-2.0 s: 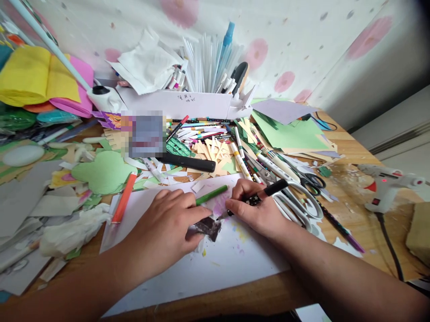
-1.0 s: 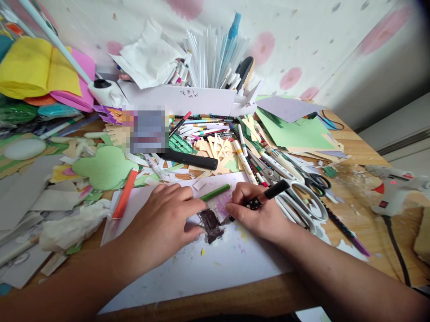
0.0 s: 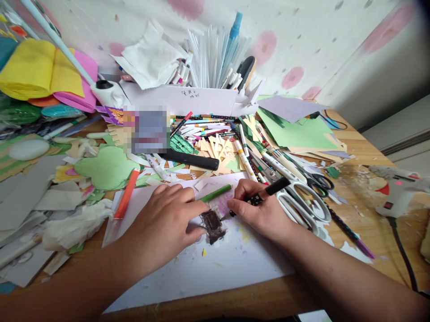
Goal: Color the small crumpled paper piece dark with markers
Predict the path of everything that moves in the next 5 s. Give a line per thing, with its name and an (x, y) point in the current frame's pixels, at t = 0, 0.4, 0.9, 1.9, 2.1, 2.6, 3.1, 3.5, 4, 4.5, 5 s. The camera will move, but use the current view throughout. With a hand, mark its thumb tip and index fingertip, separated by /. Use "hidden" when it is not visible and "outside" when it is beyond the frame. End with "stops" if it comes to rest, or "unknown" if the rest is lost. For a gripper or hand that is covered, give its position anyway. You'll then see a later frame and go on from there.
right hand: (227, 200)/(241, 207) (228, 199)/(241, 206) (229, 199)/(241, 206) (231, 199)/(243, 206) (231, 202)/(245, 209) (231, 204)/(245, 212) (231, 205)/(245, 213) (232, 204)/(246, 211) (232, 203)/(248, 210) (229, 209)/(244, 216) (233, 206)/(247, 211)

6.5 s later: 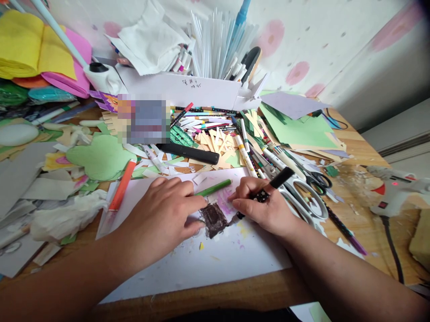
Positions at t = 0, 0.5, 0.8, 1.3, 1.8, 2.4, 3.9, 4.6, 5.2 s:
right hand: (232, 204)/(248, 210) (233, 205)/(248, 212) (234, 202)/(249, 208) (234, 201)/(249, 207) (233, 199)/(248, 206) (234, 198)/(248, 206) (230, 195)/(244, 203) (229, 196)/(243, 204) (231, 193)/(244, 201)

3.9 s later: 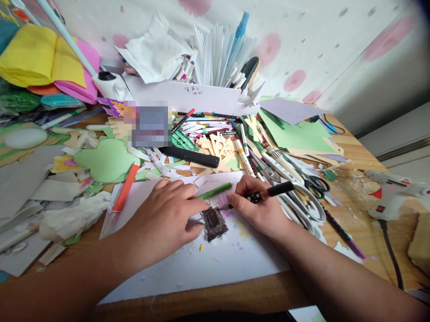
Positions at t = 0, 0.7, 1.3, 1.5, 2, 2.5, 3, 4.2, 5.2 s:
black dotted marker: (257, 197) (257, 197) (257, 195) (259, 193) (256, 196) (257, 197) (257, 195) (256, 195) (271, 187)
left hand: (195, 218)/(205, 214) (196, 218)/(204, 214) (195, 219)/(203, 215) (195, 219)/(204, 214) (196, 218)/(204, 214) (196, 219)/(202, 216) (196, 220)/(201, 217) (195, 219)/(202, 215) (208, 220)/(193, 212)
right hand: (229, 197)/(243, 205) (229, 198)/(242, 206) (231, 196)/(243, 204) (230, 193)/(243, 202) (228, 194)/(239, 202) (226, 195)/(237, 204) (227, 194)/(239, 202) (230, 193)/(241, 201) (248, 177)/(255, 191)

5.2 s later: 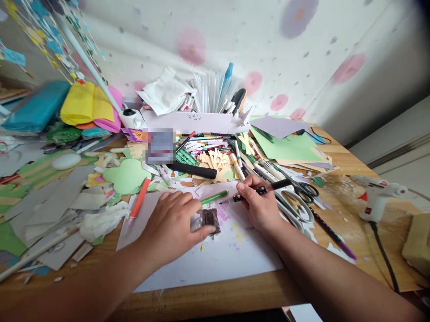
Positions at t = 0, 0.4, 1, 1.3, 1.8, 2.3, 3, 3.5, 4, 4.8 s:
black dotted marker: (257, 191) (257, 194) (251, 200) (242, 208) (233, 228) (233, 225) (235, 226) (235, 227) (236, 225) (246, 219)
left hand: (208, 223)/(196, 216) (201, 228)/(210, 214) (208, 233)/(206, 218) (204, 235)/(201, 223) (200, 236)/(199, 225) (201, 238)/(196, 227) (201, 238)/(195, 226) (202, 236)/(197, 225) (201, 239)/(196, 226) (202, 240)/(198, 225)
right hand: (238, 184)/(245, 196) (232, 193)/(242, 200) (227, 203)/(237, 206) (216, 218)/(227, 215) (214, 230)/(213, 230) (213, 227)/(214, 229) (215, 230)/(216, 235) (216, 231)/(217, 236) (217, 229)/(218, 234) (225, 223)/(230, 231)

